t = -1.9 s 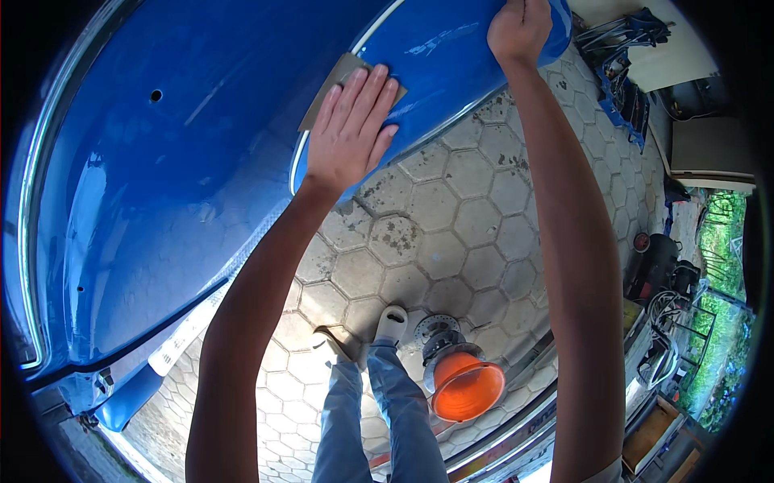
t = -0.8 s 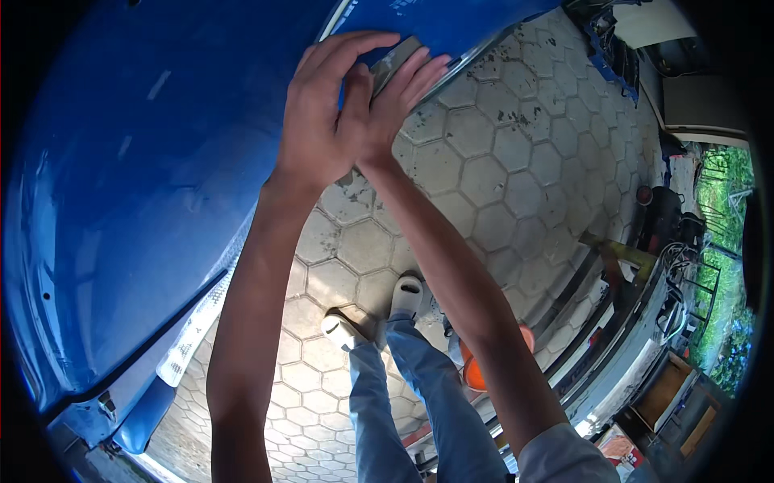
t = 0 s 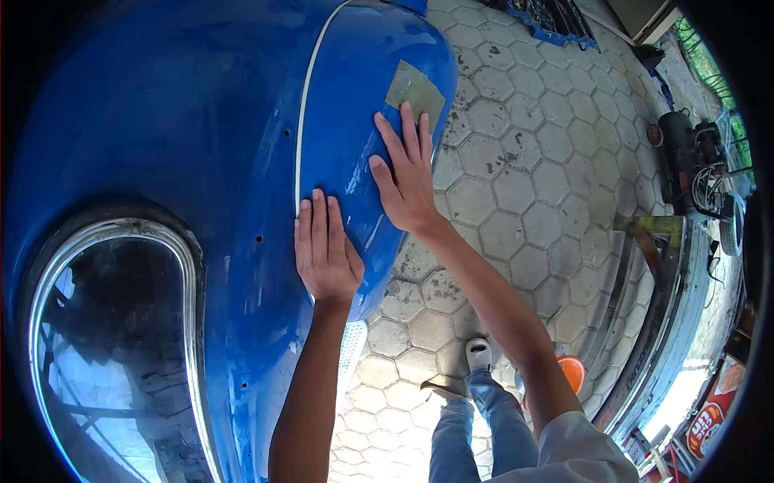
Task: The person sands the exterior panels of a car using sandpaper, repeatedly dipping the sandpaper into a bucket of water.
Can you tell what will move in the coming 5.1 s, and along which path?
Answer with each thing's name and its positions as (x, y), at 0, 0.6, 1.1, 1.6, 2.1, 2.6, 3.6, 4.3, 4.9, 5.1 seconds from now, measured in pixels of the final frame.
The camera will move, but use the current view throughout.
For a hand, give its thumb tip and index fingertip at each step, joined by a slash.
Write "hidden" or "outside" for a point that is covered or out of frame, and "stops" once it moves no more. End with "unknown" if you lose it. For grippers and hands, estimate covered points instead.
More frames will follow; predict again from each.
gray-brown sandpaper sheet: (415, 94) (398, 145) (284, 310) (298, 403) (283, 434) (274, 425) (287, 415) (303, 336) (304, 364) (304, 379)
left hand: (339, 236)/(331, 199) (333, 215)/(331, 184) (287, 419)/(291, 415) (303, 473)/(311, 477) (300, 470)/outside (279, 466)/(261, 472) (294, 472)/(273, 480) (260, 458)/(233, 461) (275, 455)/(256, 460) (308, 461)/(291, 461)
right hand: (372, 159)/(379, 116) (389, 161)/(394, 126) (294, 329)/(288, 298) (298, 425)/(291, 407) (313, 454)/(279, 449) (306, 434)/(276, 442) (302, 413)/(276, 421) (295, 355)/(306, 306) (296, 392)/(313, 335) (314, 419)/(296, 394)

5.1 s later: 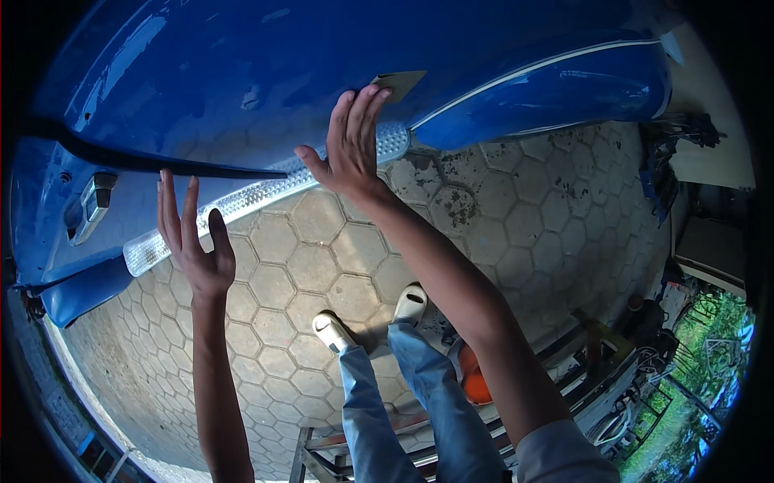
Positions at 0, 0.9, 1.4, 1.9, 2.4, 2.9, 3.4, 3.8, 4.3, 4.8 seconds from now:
gray-brown sandpaper sheet: (395, 86) (274, 135) (273, 141) (112, 99) (80, 128) (42, 167) (46, 215) (55, 196) (51, 208) (82, 214)
left hand: (210, 207)/(195, 174) (149, 231)/(156, 221) (117, 249)/(144, 217) (69, 261)/(69, 237) (73, 180)/(45, 174) (81, 215)/(53, 190) (46, 178)/(36, 194) (69, 184)/(49, 160) (73, 222)/(54, 176) (92, 199)/(78, 193)
right hand: (293, 157)/(349, 90) (301, 121)/(322, 110) (333, 92)/(286, 104) unknown

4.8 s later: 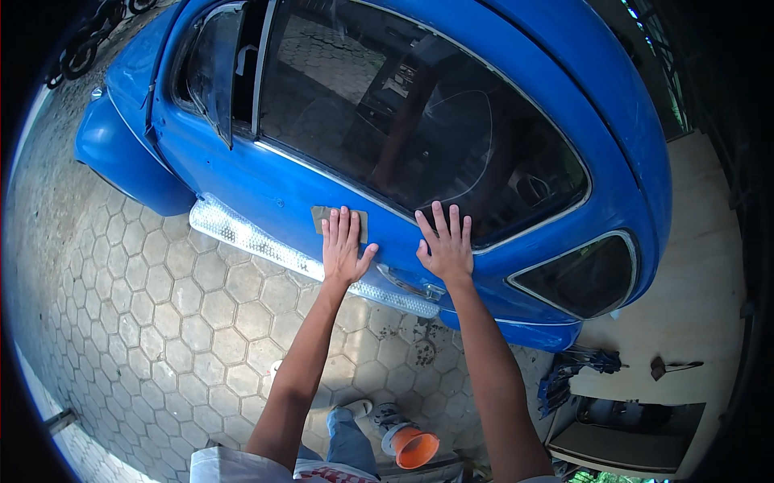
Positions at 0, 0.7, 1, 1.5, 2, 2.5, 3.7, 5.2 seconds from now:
gray-brown sandpaper sheet: (340, 223) (285, 172) (283, 158) (245, 158) (288, 166) (355, 201) (395, 227) (412, 244)
left hand: (377, 245)/(349, 210) (355, 217)/(316, 178) (303, 161)/(268, 146) (287, 146)/(248, 142) (325, 204)/(294, 162) (380, 245)/(360, 196) (369, 220)/(385, 198) (334, 199)/(355, 181)
right hand: (423, 242)/(417, 213) (429, 244)/(424, 214) (426, 242)/(420, 212) (423, 242)/(418, 213) (424, 245)/(420, 216) (415, 240)/(413, 211) (410, 246)/(408, 218) (379, 223)/(415, 231)

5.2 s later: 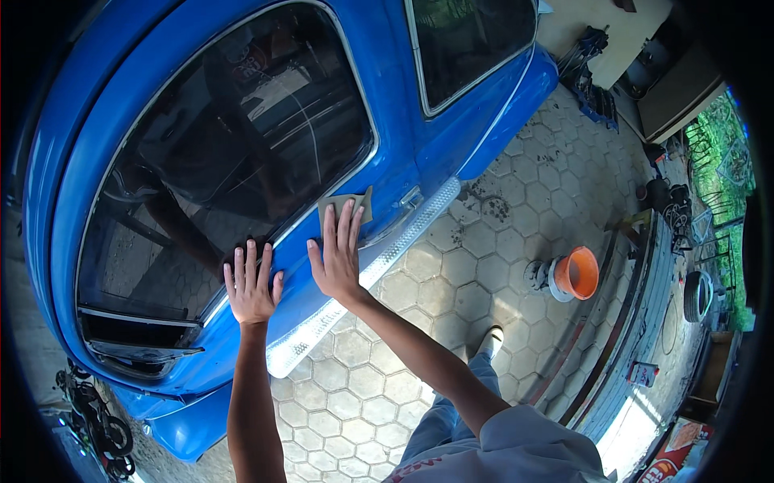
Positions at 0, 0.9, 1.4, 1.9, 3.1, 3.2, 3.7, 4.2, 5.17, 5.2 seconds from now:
gray-brown sandpaper sheet: (346, 210) (368, 201) (350, 226) (427, 168) (350, 226) (353, 220) (335, 253) (331, 261) (285, 266) (292, 272)
right hand: (312, 238)/(333, 202) (337, 202)/(384, 189) (312, 249)/(342, 222) (402, 165)/(428, 164) (313, 275)/(342, 226) (320, 268)/(350, 222) (304, 299)/(334, 256) (303, 305)/(329, 261) (298, 307)/(297, 262) (299, 321)/(292, 280)

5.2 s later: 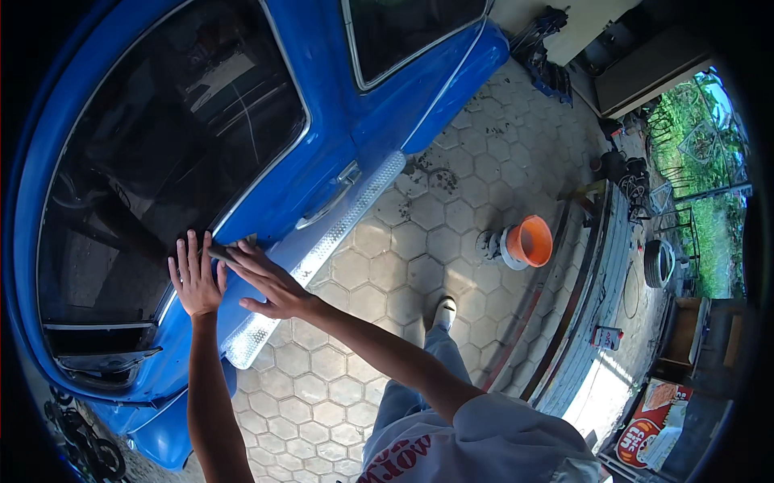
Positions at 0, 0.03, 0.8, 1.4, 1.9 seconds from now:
gray-brown sandpaper sheet: (227, 251) (235, 257) (525, 286) (516, 239) hidden
left hand: (217, 258)/(204, 232) (215, 259)/(202, 233) (296, 284)/(278, 277) (512, 229)/(506, 227) (512, 250)/(507, 238)
right hand: (244, 292)/(239, 246) (247, 306)/(236, 265) (523, 289)/(527, 276) (515, 247)/(518, 236) (503, 260)/(502, 250)

